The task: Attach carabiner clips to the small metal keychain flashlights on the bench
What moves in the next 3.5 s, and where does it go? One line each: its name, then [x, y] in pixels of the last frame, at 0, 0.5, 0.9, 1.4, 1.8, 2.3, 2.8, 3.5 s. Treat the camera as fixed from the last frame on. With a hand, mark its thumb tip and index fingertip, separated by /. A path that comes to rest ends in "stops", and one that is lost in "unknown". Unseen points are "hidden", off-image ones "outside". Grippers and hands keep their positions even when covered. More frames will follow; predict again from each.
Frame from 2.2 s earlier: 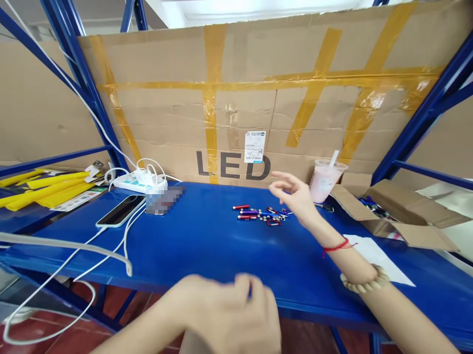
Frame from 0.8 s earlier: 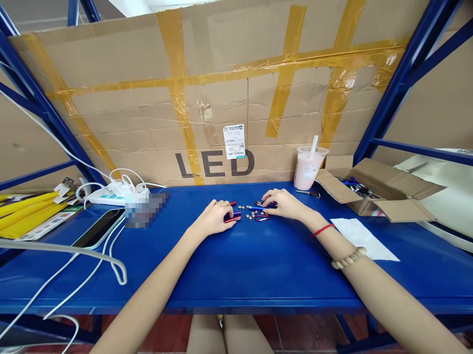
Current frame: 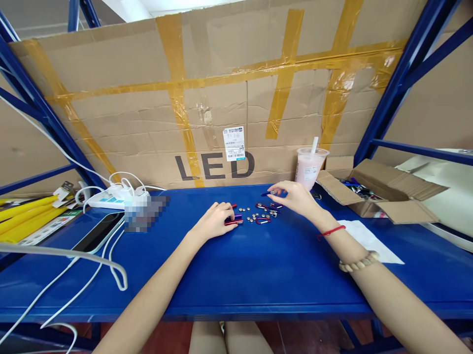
blue carabiner clip with cap: [268, 194] [262, 206] [263, 204] hidden hidden hidden hidden hidden
left hand: [238, 225]/[232, 223] [239, 223]/[234, 222] [238, 224]/[235, 223] [239, 222]/[232, 221] [234, 209]/[237, 209] [241, 215]/[242, 213] [244, 219]/[244, 216] [241, 217]/[240, 216]
right hand: [270, 196]/[268, 193] [270, 201]/[264, 199] [261, 208]/[260, 203] [262, 209]/[261, 209] [252, 223]/[250, 222] [250, 220]/[249, 220] [251, 220]/[250, 221] [251, 209]/[247, 206]

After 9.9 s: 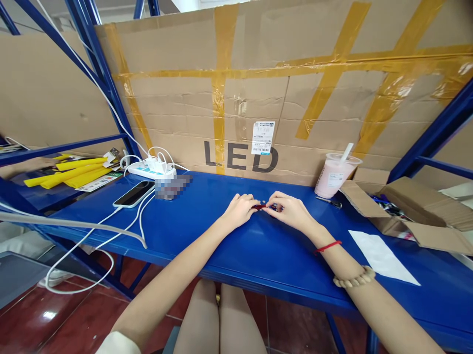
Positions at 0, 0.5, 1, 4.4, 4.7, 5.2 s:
right hand: [265, 208]/[267, 209] [265, 207]/[264, 206] [266, 205]/[267, 206] [281, 192]/[276, 191] [269, 213]/[268, 211] [262, 210]/[263, 210]

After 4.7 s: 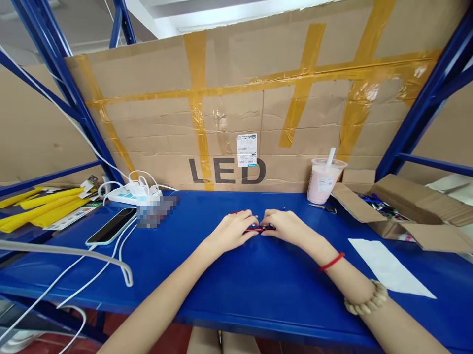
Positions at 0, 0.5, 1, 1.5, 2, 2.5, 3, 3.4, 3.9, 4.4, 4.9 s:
red metal keychain flashlight: [255, 228] [248, 229] [246, 227] [247, 229] [247, 228] [244, 227] stops
left hand: [257, 231]/[256, 224] [251, 232]/[252, 230] [250, 229]/[248, 227] stops
right hand: [263, 231]/[262, 228] [254, 231]/[255, 230] [261, 231]/[262, 225] [259, 233]/[255, 231] [258, 234]/[253, 232] [253, 218]/[250, 219] [249, 227]/[247, 227] [256, 225]/[252, 222] [253, 233]/[251, 230] [252, 235]/[253, 233] [253, 224]/[253, 226]

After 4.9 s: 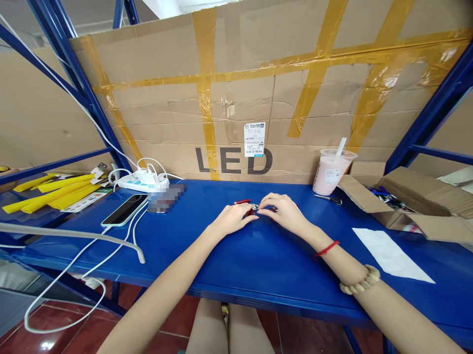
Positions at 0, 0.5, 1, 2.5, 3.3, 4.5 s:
red metal keychain flashlight: [250, 212] [250, 212] [250, 212] [252, 206] [261, 215] [255, 205]
left hand: [257, 216]/[253, 215] [257, 217]/[255, 213] [258, 217]/[253, 215] [255, 209]/[258, 208] [262, 217]/[268, 217] [255, 206]/[260, 205]
right hand: [259, 211]/[259, 213] [257, 210]/[255, 211] [270, 202]/[269, 202] [262, 205]/[261, 203] [264, 216]/[267, 214] [262, 200]/[261, 206]

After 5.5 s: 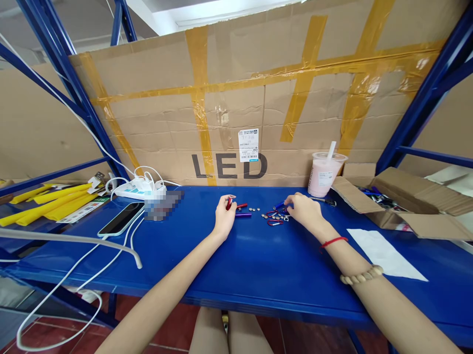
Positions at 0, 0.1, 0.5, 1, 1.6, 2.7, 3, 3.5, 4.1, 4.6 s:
red metal keychain flashlight: [229, 204] [229, 204] [230, 204] [230, 204] [232, 203] [239, 207] [238, 206] [239, 209] [238, 208] [243, 209]
blue carabiner clip with cap: [281, 206] [281, 207] [280, 208] [281, 203] [279, 204] [256, 210] stops
left hand: [234, 202]/[235, 197] [234, 203]/[236, 198] [235, 205]/[237, 199] [236, 205]/[238, 200] [238, 206]/[240, 202] [253, 205]/[244, 209] [251, 205]/[244, 208] [255, 210]/[244, 210] [255, 209]/[243, 210] [256, 214]/[248, 213]
right hand: [290, 206]/[285, 205] [290, 209]/[286, 207] [282, 209]/[280, 209] [281, 201]/[279, 203] [281, 200]/[277, 198] [258, 205]/[252, 204] [256, 210]/[251, 209] [256, 212]/[257, 211] [254, 211]/[256, 211] [255, 216]/[256, 213]

